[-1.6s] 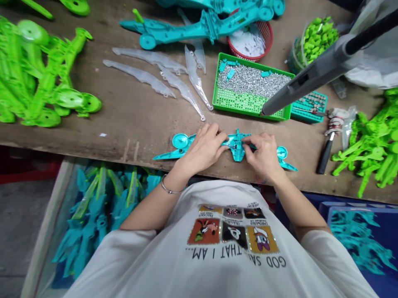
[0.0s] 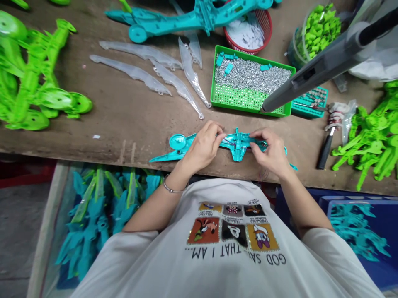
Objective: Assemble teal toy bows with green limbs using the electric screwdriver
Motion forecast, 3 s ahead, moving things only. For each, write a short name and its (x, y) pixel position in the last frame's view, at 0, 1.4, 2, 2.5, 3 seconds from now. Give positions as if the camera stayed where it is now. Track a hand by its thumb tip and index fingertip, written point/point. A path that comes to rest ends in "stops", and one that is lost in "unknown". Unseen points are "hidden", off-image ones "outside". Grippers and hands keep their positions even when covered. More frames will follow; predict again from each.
thin red and black wire: (234, 143) (233, 144) (206, 140) (204, 138) (181, 133)
left hand: (224, 135)/(223, 137) (225, 143)/(223, 143) (167, 131)/(162, 132) (152, 125)/(150, 125) (120, 111)/(120, 115)
right hand: (251, 145)/(248, 139) (255, 144)/(244, 135) (267, 153)/(262, 152) (260, 158)/(256, 156) (258, 153)/(255, 151)

